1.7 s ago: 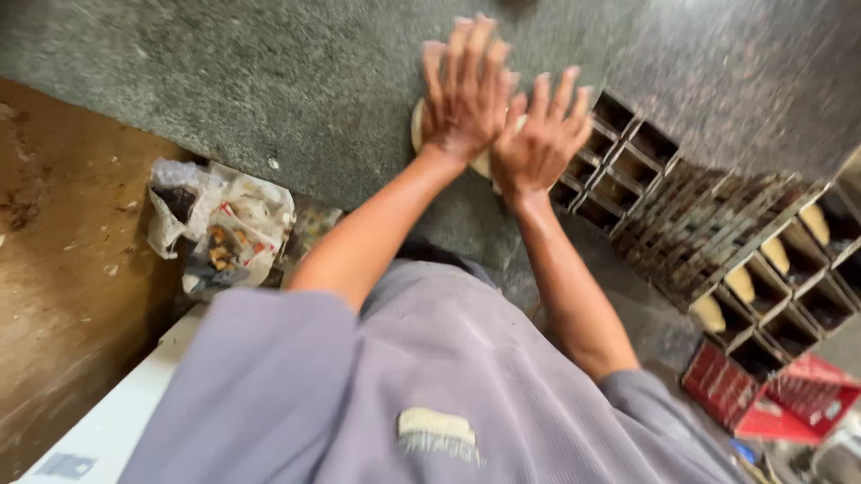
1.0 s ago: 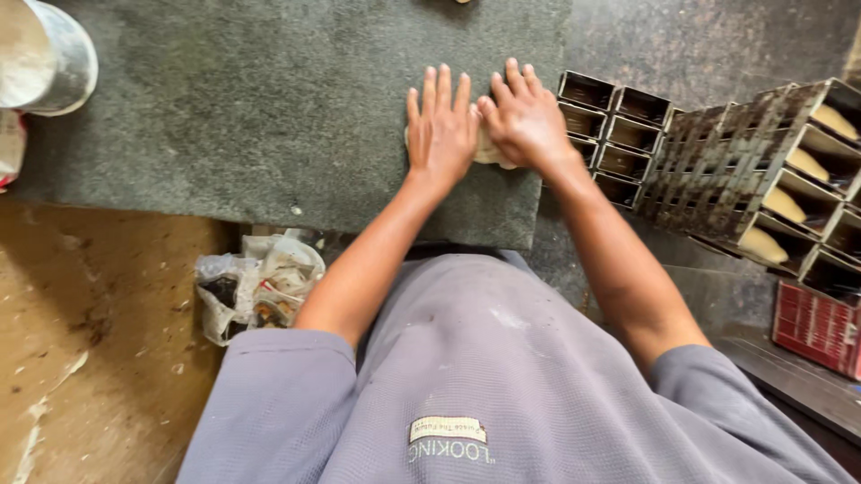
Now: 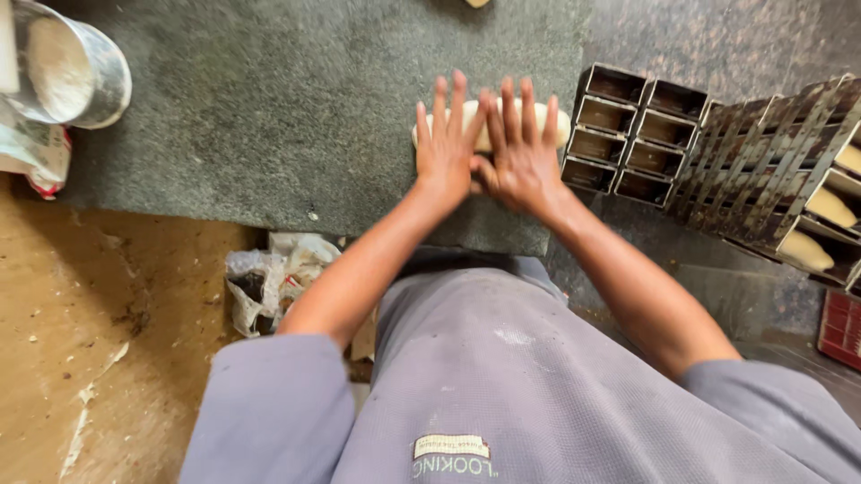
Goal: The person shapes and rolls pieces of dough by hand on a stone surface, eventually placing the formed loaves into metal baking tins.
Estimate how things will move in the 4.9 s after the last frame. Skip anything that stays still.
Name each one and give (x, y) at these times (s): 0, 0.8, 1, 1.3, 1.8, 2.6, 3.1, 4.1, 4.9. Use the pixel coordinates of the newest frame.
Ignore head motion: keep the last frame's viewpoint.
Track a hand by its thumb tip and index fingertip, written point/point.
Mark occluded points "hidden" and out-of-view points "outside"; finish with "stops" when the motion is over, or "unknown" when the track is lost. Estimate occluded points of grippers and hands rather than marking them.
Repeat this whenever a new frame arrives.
dough piece shaped into a log: (491, 126) (482, 200) (483, 169) (480, 136) (479, 75) (457, 131) (678, 155) outside hidden
left hand: (482, 174)/(485, 100) (484, 210)/(478, 187) (474, 147)/(466, 124) (477, 110)/(461, 75) outside (437, 168)/(412, 134) (646, 151)/(632, 121) (790, 179)/(786, 168) (693, 111)/(697, 99)
right hand: (470, 165)/(493, 102) (472, 211)/(485, 183) (481, 145)/(489, 117) (489, 116)/(500, 85) outside (491, 154)/(507, 111) (724, 186)/(736, 163) (830, 259)/(833, 263) (763, 144)/(761, 147)

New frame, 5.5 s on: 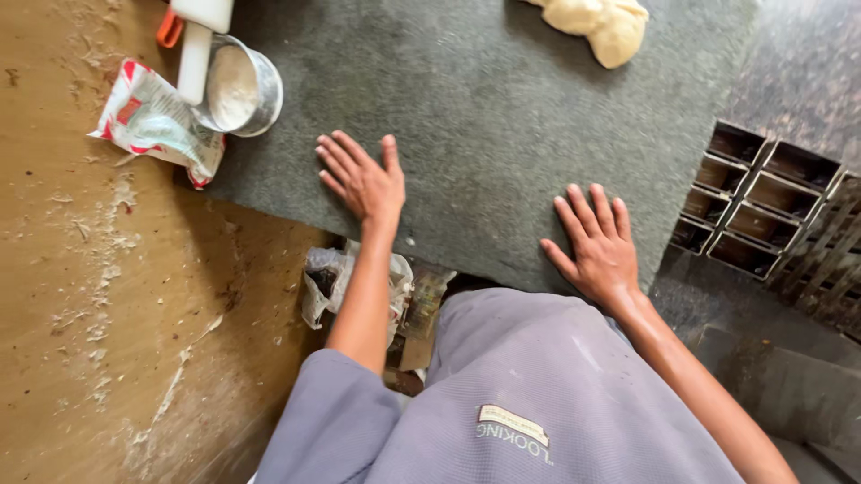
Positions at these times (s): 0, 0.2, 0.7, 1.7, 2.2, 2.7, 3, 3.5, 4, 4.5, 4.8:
left hand: (386, 138)/(332, 129) (398, 74)/(347, 57) (376, 55)/(323, 50) (498, 89)/(563, 47) (590, 158)/(604, 174) (651, 169)/(646, 120) (616, 227)/(629, 191) (596, 145)/(591, 100) (608, 211)/(607, 161) (674, 107)/(704, 45) (662, 110)/(683, 51)
right hand: (545, 243)/(561, 199) (548, 232)/(563, 190) (550, 230)/(565, 189) (536, 177)/(550, 88) (624, 210)/(653, 165) unknown

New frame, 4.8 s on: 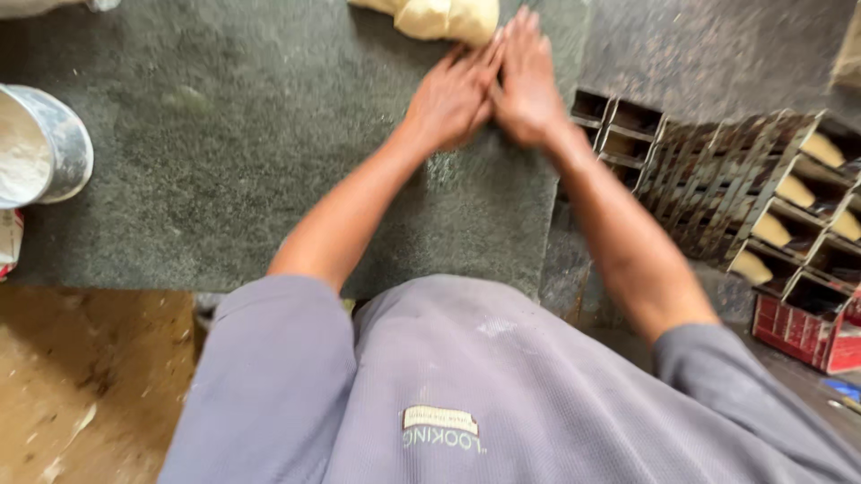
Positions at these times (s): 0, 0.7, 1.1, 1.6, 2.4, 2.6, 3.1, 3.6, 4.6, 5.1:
left hand: (491, 112)/(498, 51) (447, 153)/(442, 103) (473, 110)/(456, 40) (505, 189)/(517, 130) (441, 220)/(445, 163) (431, 172)/(423, 112) (438, 90)/(425, 10) (453, 231)/(450, 174) (479, 131)/(475, 52) (443, 196)/(445, 162)
right hand: (478, 84)/(510, 28) (435, 138)/(435, 77) (450, 72)/(454, 22) (492, 125)/(509, 81) (434, 192)/(447, 137) (425, 149)/(434, 95) (424, 46)/outside (452, 202)/(458, 160) (474, 86)/(487, 36) (424, 208)/(432, 192)

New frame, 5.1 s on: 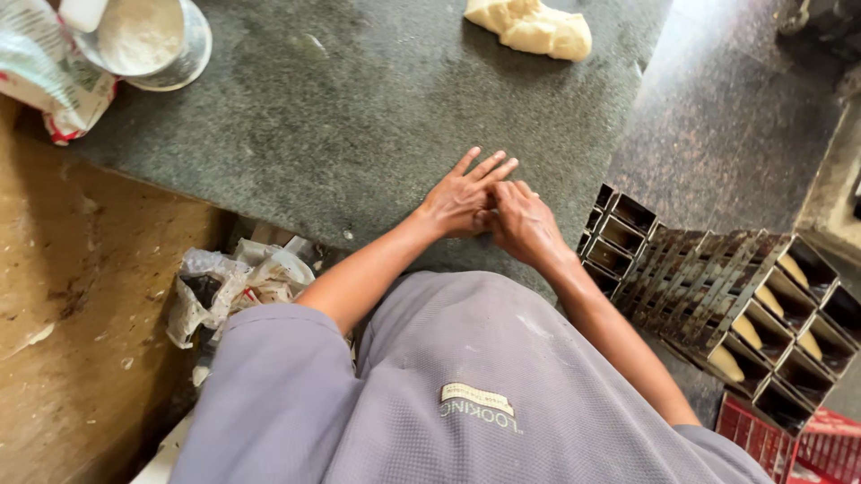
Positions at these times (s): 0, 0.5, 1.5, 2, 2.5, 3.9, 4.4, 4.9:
left hand: (494, 217)/(504, 188) (450, 127)/(433, 77) (430, 83)/(425, 46) (439, 75)/(433, 31) outside (420, 46)/(434, 51) (422, 38)/(432, 45) outside
right hand: (484, 216)/(495, 203) (497, 135)/(515, 158) (440, 113)/(456, 56) (474, 190)/(485, 154) (468, 194)/(480, 159) (513, 111)/(518, 108) (465, 54)/(485, 14) (454, 123)/(471, 92)

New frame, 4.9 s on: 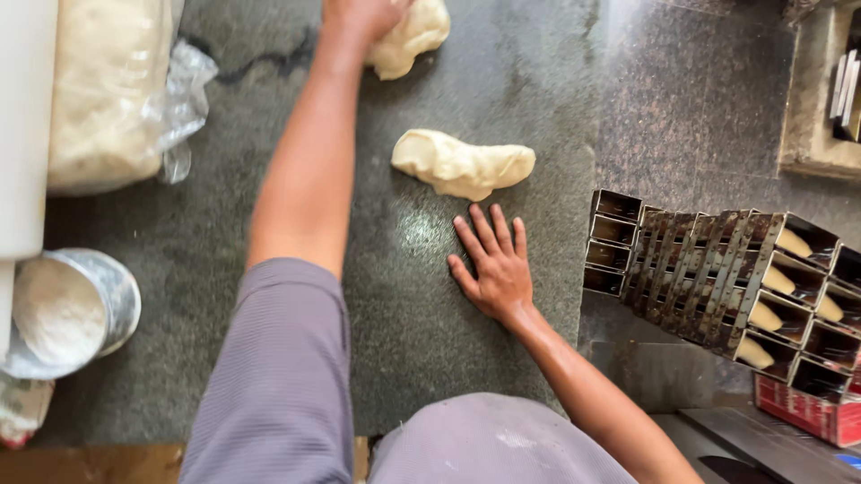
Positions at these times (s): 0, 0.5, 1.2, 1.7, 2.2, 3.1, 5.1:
round lump of dough: (408, 34) (443, 174) (502, 353) (447, 396) (495, 346) (637, 396) (443, 362)
left hand: outside (423, 103)/(430, 120) (406, 311)/(451, 291) (364, 339)/(417, 352) (490, 381)/(469, 341) (553, 460)/(564, 423) (384, 343)/(431, 303)
right hand: (451, 260)/(459, 220) (431, 253)/(439, 204) (405, 380)/(425, 319) (487, 394)/(465, 322) (536, 312)/(505, 298) (647, 378)/(623, 366) outside/(615, 437)

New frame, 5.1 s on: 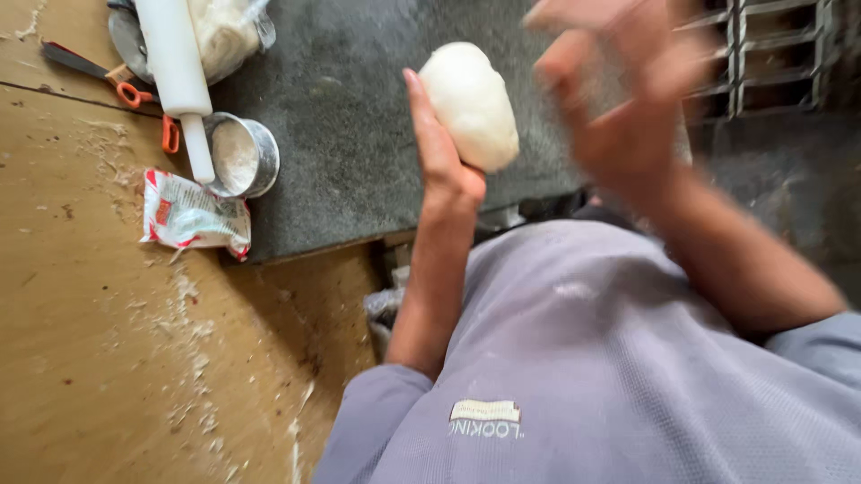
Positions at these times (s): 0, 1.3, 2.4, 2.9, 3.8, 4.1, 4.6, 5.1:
round lump of dough: (470, 106) (555, 127) (532, 69) (541, 100) (515, 135) (514, 131) (526, 129) (527, 125)
left hand: (405, 83)/(455, 62) (486, 46)/(458, 53) (447, 99)/(423, 89) (536, 7)/outside (428, 110)/(426, 112) (475, 128)/(459, 139) (448, 128)/(435, 131) (545, 170)/(524, 119)
right hand: (553, 62)/(568, 17) (568, 44)/(529, 68) (516, 66)/(532, 58) outside (619, 61)/(623, 46) (567, 104)/(570, 94) (626, 79)/(625, 75) (540, 140)/(537, 115)

